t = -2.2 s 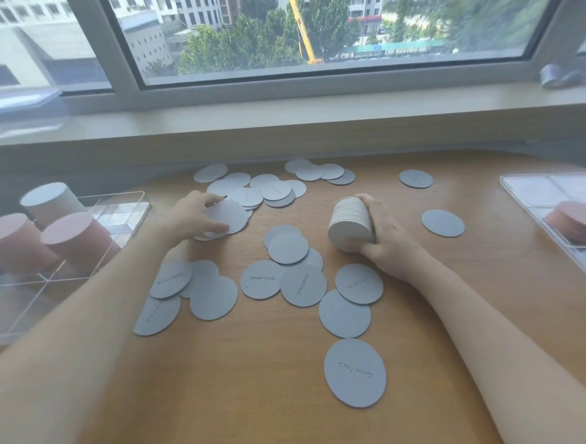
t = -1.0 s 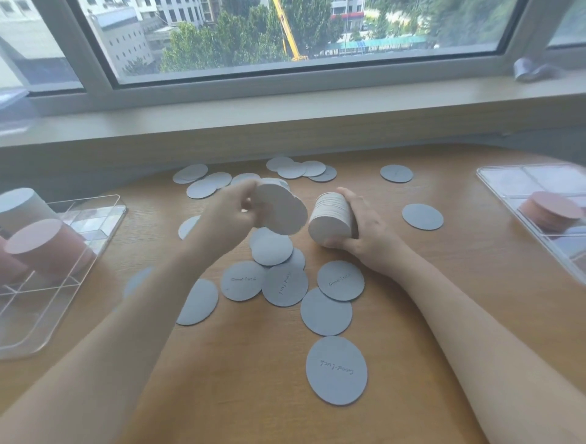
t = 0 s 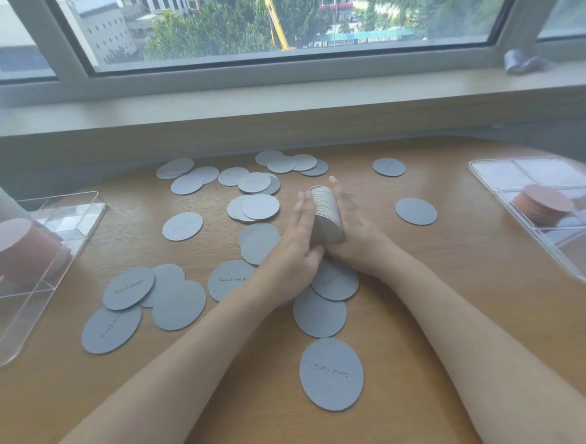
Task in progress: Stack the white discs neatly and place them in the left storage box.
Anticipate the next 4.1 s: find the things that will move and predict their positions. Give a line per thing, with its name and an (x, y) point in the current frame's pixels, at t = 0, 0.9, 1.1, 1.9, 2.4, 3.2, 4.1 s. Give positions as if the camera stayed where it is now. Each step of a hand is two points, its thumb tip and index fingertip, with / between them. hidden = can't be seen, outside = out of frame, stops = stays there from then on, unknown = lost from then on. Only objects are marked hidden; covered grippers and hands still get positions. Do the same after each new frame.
small bunch of white discs: (259, 206) (254, 206) (246, 199) (312, 230) hidden hidden hidden
white disc: (239, 209) (239, 209) (239, 209) (239, 209) (239, 209) (239, 209) (305, 221)
left hand: (315, 244)/(311, 193) (255, 211)/(235, 197) (239, 201)/(234, 188) (293, 238)/(292, 191) (330, 240)/(301, 184) (307, 201)/(306, 186) (288, 217)/(285, 206)
right hand: (314, 245)/(332, 178) (311, 249)/(322, 190) (311, 249)/(321, 187) (309, 255)/(330, 179) (309, 252)/(317, 188) (312, 252)/(326, 190) (310, 250)/(328, 186)

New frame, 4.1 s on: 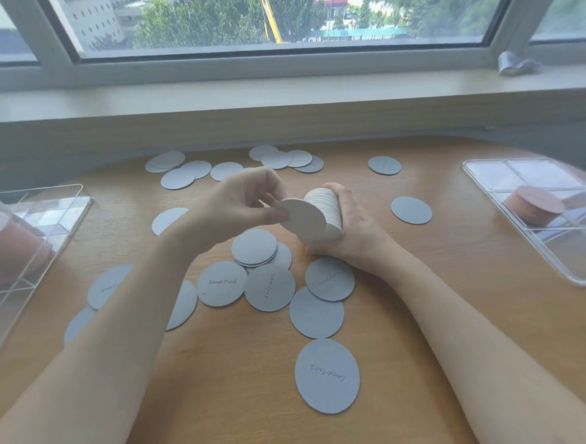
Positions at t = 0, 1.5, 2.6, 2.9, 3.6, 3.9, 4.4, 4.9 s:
stack of white discs: (325, 211) (317, 220) (319, 214) (319, 217) stops
white disc: (168, 221) hidden (304, 231) (314, 232) hidden hidden hidden hidden
small bunch of white discs: (250, 177) (250, 177) (250, 177) (250, 177) (250, 177) (254, 178) (246, 180) (230, 172)
gray disc: (267, 182) (267, 182) (267, 182) (267, 182) (267, 182) (267, 182) (264, 182) (248, 177)
left hand: (284, 214)/(280, 204) (211, 213)/(202, 183) (296, 230)/(290, 225) (311, 237)/(292, 210) (289, 184)/(295, 183) (248, 176)/(261, 166) (256, 177)/(257, 165) (231, 156)/(234, 155)
right hand: (306, 248)/(324, 183) (306, 249)/(316, 199) (306, 253)/(319, 194) stops

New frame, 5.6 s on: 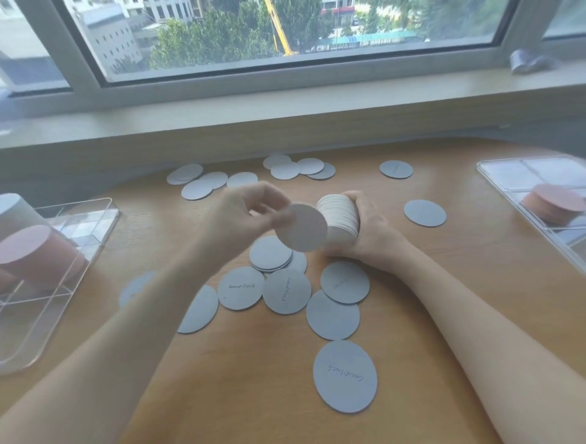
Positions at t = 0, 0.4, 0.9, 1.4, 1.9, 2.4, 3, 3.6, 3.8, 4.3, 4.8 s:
stack of white discs: (338, 220) (339, 219) (336, 219) (336, 221) (330, 219) (331, 223) (326, 226) (326, 224) (325, 225) (328, 217) (332, 221)
small bunch of white discs: (301, 227) (317, 237) hidden hidden hidden hidden hidden hidden hidden hidden hidden
gray disc: (244, 214) (235, 227) stops
pair of white discs: (204, 185) (204, 185) (204, 185) (204, 185) (204, 185) (204, 185) (208, 182) (213, 186) (211, 177) (317, 235) hidden
left hand: (293, 213)/(290, 211) (308, 224)/(307, 222) (335, 230)/(319, 192) (339, 218)/(333, 186) (339, 213)/(326, 189) (336, 205)/(326, 191) (197, 187)/(212, 174) (213, 195)/(209, 174) (210, 176)/(205, 164) (308, 236)/(310, 228) (325, 241)/(319, 194)
right hand: (318, 251)/(336, 198) (323, 260)/(336, 192) (319, 252)/(335, 192) (318, 262)/(333, 184) (314, 253)/(327, 188) (314, 260)/(329, 197) (314, 260)/(326, 199) (314, 259)/(326, 197) (314, 258)/(325, 198) (314, 264)/(327, 195) (315, 266)/(329, 194)

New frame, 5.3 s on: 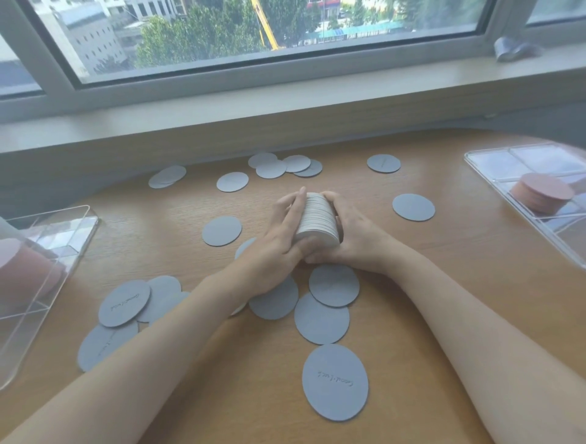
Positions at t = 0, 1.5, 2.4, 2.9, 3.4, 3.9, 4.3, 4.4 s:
white disc: (233, 181) (309, 238) hidden hidden hidden hidden hidden hidden
pair of white discs: (266, 166) hidden (270, 165) (269, 172) (270, 209) (308, 235) hidden hidden
left hand: (318, 232)/(306, 188) (304, 238)/(292, 237) (267, 168)/(257, 153) (269, 174)/(260, 166) (265, 209)/(264, 203) (312, 241)/(299, 225) (333, 242)/(317, 186) (327, 237)/(320, 186)

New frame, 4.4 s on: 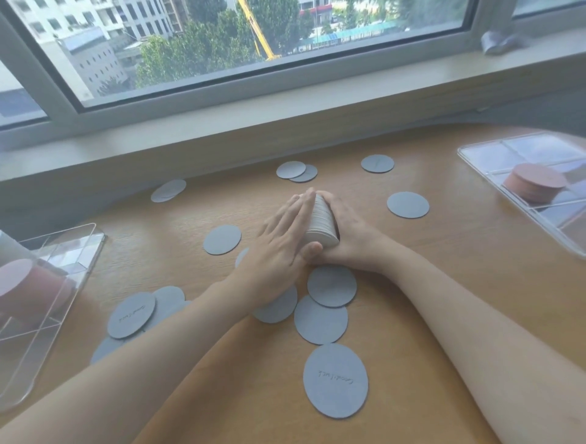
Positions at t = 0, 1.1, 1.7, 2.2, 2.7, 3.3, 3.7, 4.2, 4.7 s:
white disc: (290, 169) (284, 169) (291, 220) (313, 241) hidden hidden hidden hidden hidden
pair of white discs: (168, 190) (168, 190) (168, 190) (168, 190) (168, 190) (175, 189) (205, 198) (279, 219) (306, 227)
left hand: (322, 240)/(312, 191) (280, 164)/(279, 170) (277, 208)/(281, 206) (302, 230)/(302, 232) (263, 201)/(263, 206) (184, 182)/(170, 185) unknown

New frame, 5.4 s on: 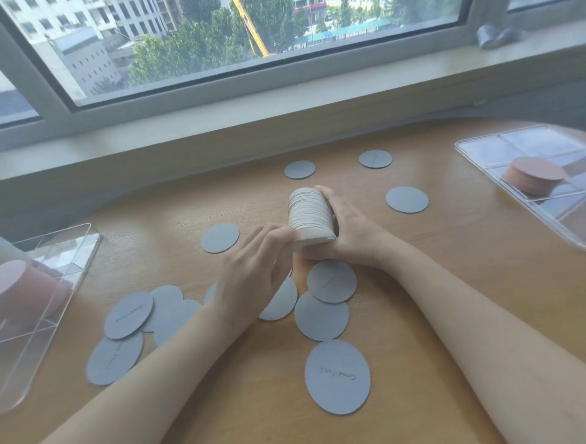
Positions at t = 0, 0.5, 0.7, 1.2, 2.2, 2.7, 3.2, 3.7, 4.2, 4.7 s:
stack of white discs: (311, 216) (313, 217) (314, 217) (313, 217) (316, 220) (315, 220) (308, 223) (248, 213) outside (4, 225)
left hand: (285, 238)/(292, 234) (301, 234)/(304, 211) (299, 235)/(310, 207) (322, 231)/(293, 182) (335, 236)/(298, 180) (325, 243)/(299, 182) (309, 260)/(286, 193) (243, 244)/(229, 198) outside outside
right hand: (300, 254)/(314, 186) (305, 256)/(315, 183) (302, 257)/(315, 184) (301, 260)/(312, 189) (301, 264)/(321, 183) (307, 253)/(322, 186) (319, 247)/(314, 195) (263, 235)/(264, 183) outside/(32, 209) (5, 199)/(39, 229)

